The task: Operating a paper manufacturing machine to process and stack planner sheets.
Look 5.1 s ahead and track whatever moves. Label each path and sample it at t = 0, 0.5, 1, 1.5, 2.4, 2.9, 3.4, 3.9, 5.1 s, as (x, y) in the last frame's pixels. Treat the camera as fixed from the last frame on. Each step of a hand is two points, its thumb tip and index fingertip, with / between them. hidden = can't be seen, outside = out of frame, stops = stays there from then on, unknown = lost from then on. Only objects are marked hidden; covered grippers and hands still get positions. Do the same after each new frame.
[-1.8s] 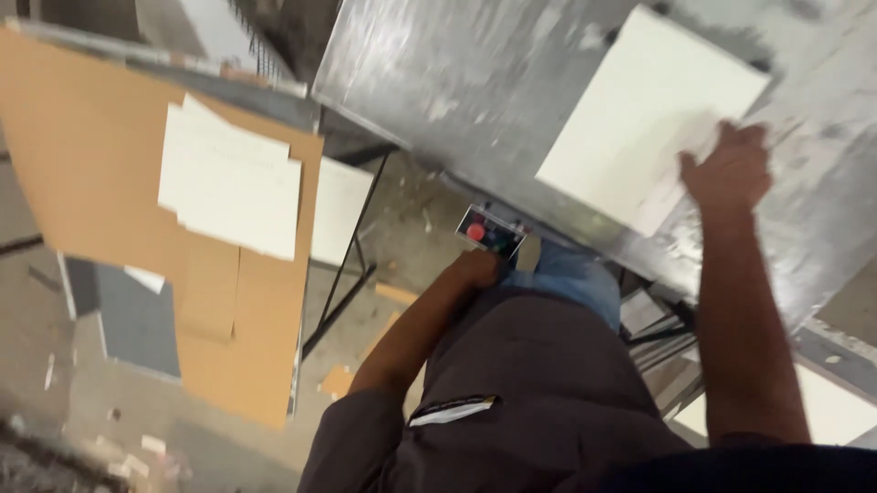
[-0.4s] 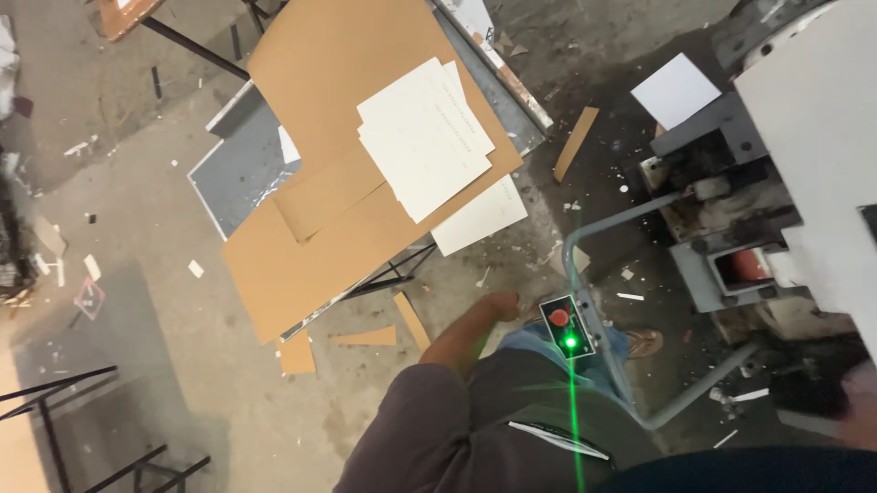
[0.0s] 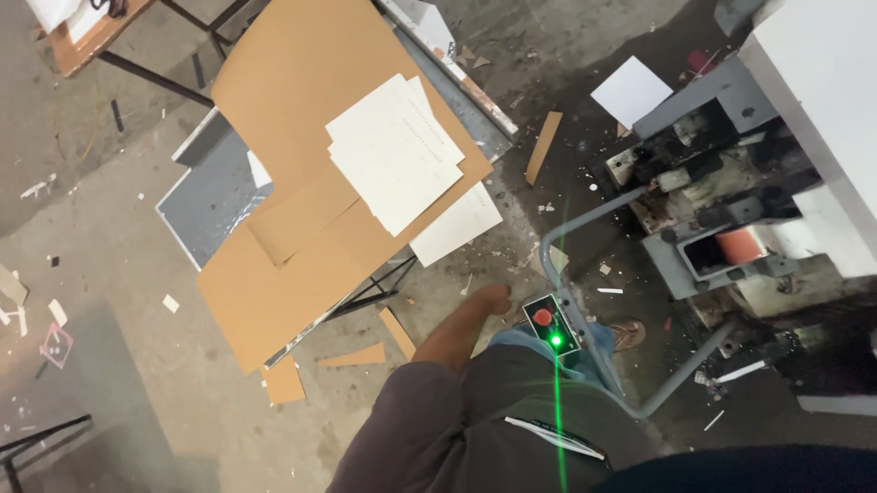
white planner sheet: hidden hidden outside (772, 336) (776, 347) (689, 250) (415, 119) (408, 156) (408, 156)
left hand: (508, 305)/(507, 297) (544, 311)/(544, 307) (687, 333)/(698, 326) (690, 314)/(671, 284) (690, 312)/(676, 292) (588, 260)/(592, 253) (405, 182)/(390, 180) (464, 236)/(452, 226) (492, 313)/(494, 302)
right hand: (718, 424)/(727, 407) (697, 429)/(712, 415) (851, 423)/outside (739, 398)/(775, 396) (742, 404)/(772, 407) (710, 393)/(734, 388) (712, 393)/(735, 391) outside outside

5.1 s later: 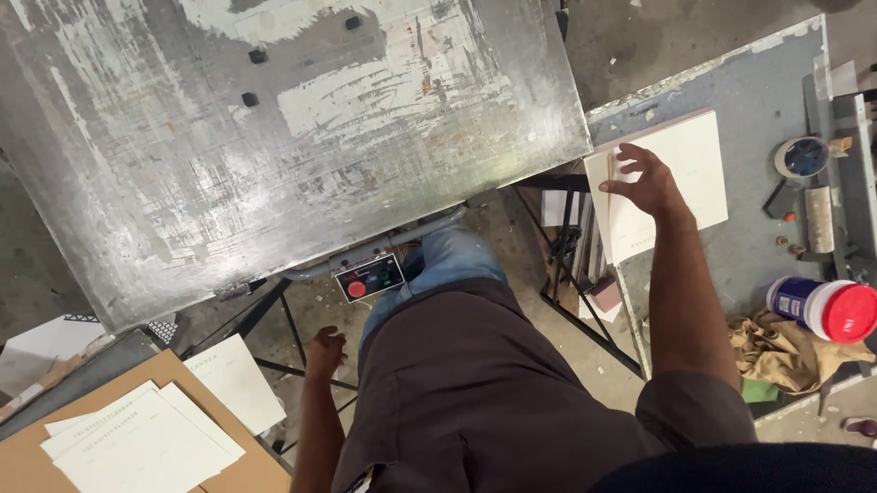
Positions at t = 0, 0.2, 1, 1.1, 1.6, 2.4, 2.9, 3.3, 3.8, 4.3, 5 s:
white planner sheet: (660, 183) (661, 185) (694, 164) (691, 134) (324, 173) (300, 126) (292, 123) (290, 124) (289, 125) (286, 127) (299, 128)
left hand: (342, 337)/(337, 328) (337, 329)/(331, 321) (347, 298)/(350, 298) (347, 280)/(352, 280) (339, 199)/(362, 199) (309, 187)/(316, 185) (324, 217)/(283, 179) (321, 216)/(285, 182) (323, 212)/(288, 181) (320, 212)/(285, 182) (347, 259)/(346, 254)
right hand: (602, 189)/(623, 144) (601, 191)/(622, 148) (689, 162)/(683, 165) (695, 145)/(690, 146) (379, 221)/(379, 218) (404, 138)/(410, 110) (401, 132)/(398, 110) (394, 129)/(396, 97) (386, 124)/(388, 98) (382, 122)/(390, 97) (384, 118)/(386, 76)

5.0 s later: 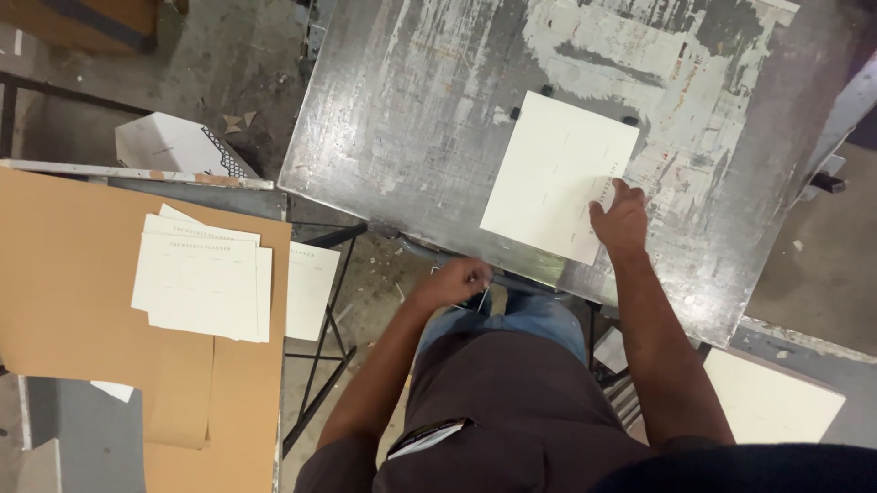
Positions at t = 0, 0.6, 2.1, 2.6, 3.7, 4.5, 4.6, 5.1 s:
white planner sheet: (559, 178) (559, 176) hidden hidden (577, 175) (574, 172) (571, 169) (497, 182)
left hand: (485, 282)/(485, 277) (477, 322)/(478, 304) (404, 302)/(403, 291) (423, 290)/(429, 280) (517, 209)/(498, 198) (509, 196)/(504, 194) (508, 196)/(506, 197) (437, 225)/(440, 216)
right hand: (592, 205)/(618, 179) (593, 203)/(615, 176) (588, 345)/(596, 338) (592, 301)/(593, 290) (593, 233)/(625, 207) (610, 226)/(631, 209) (612, 225)/(633, 210) (637, 236)/(646, 228)

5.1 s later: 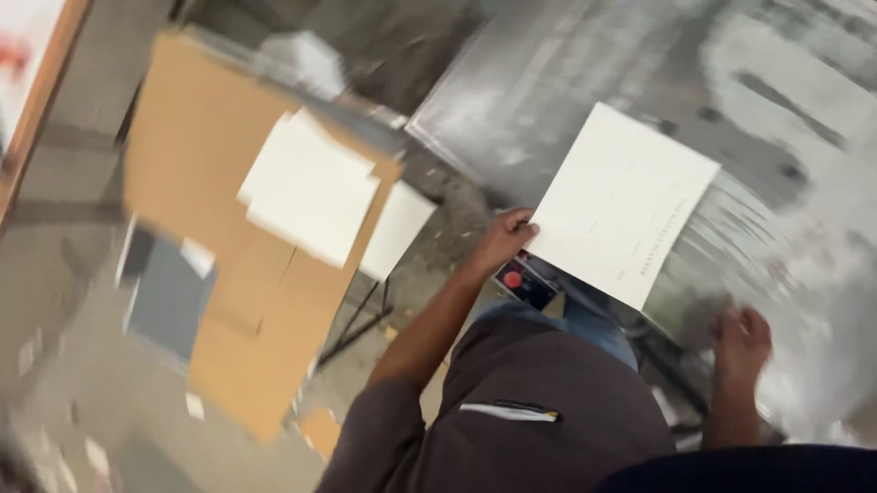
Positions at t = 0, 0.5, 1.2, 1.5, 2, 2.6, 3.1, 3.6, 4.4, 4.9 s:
white planner sheet: (623, 205) (304, 169) (300, 195) stops
white planner sheet: outside outside outside outside outside outside outside outside (680, 221) (682, 210)
left hand: (535, 226)/(540, 218) (321, 235)/(311, 233) (397, 258)/(388, 241) (467, 267)/(477, 256) (454, 276)/(459, 267) (454, 277)/(459, 267) (454, 276)/(459, 266) (535, 286)/(525, 289) (592, 232)/(595, 238) (601, 216)/(602, 218)
right hand: (732, 311)/(743, 307) (714, 292)/(727, 290) (768, 425)/(779, 421) (756, 453)/(816, 466) (756, 467)/(803, 461) (754, 467)/(795, 459) (748, 464)/(794, 471) outside (672, 275)/(708, 269) (703, 256)/(726, 251)

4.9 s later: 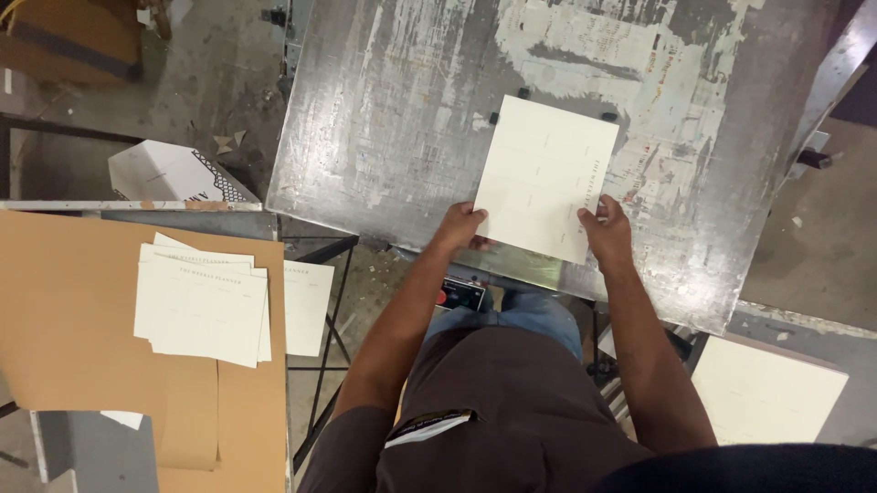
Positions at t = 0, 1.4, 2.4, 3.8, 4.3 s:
left hand: (484, 211)/(489, 211) (479, 239)/(472, 194) (480, 239)/(471, 197) (479, 238)/(471, 196) (503, 164)/(509, 127)
right hand: (581, 211)/(599, 197) (582, 192)/(591, 185) (583, 189)/(602, 174) (579, 190)/(604, 160) (578, 186)/(585, 150)

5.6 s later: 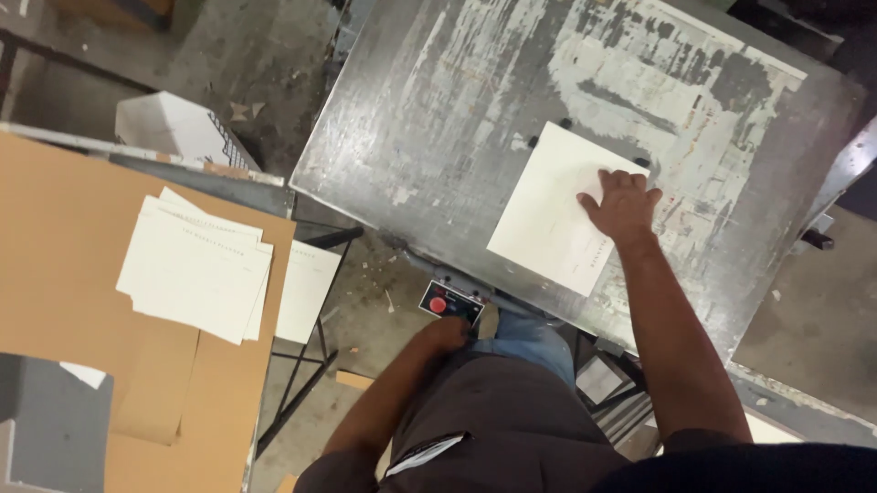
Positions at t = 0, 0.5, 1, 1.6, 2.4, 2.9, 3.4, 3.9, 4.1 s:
white planner sheet: (567, 208) (570, 202) (618, 127) hidden hidden (617, 187) (585, 215) (590, 212) (584, 226)
left hand: (470, 340)/(471, 337) (474, 343)/(473, 325) (439, 324)/(436, 310) (412, 309)/(410, 308) (469, 286)/(469, 278) (541, 238)/(537, 211) (535, 230)/(508, 218) (528, 227)/(527, 222) (526, 237)/(526, 233)
right hand: (580, 198)/(605, 172) (580, 192)/(609, 160) (650, 84)/(692, 51) (589, 314)/(595, 294) (611, 294)/(617, 274) (646, 261)/(670, 240) (613, 272)/(636, 256) (636, 273)/(649, 260) (626, 282)/(636, 273)

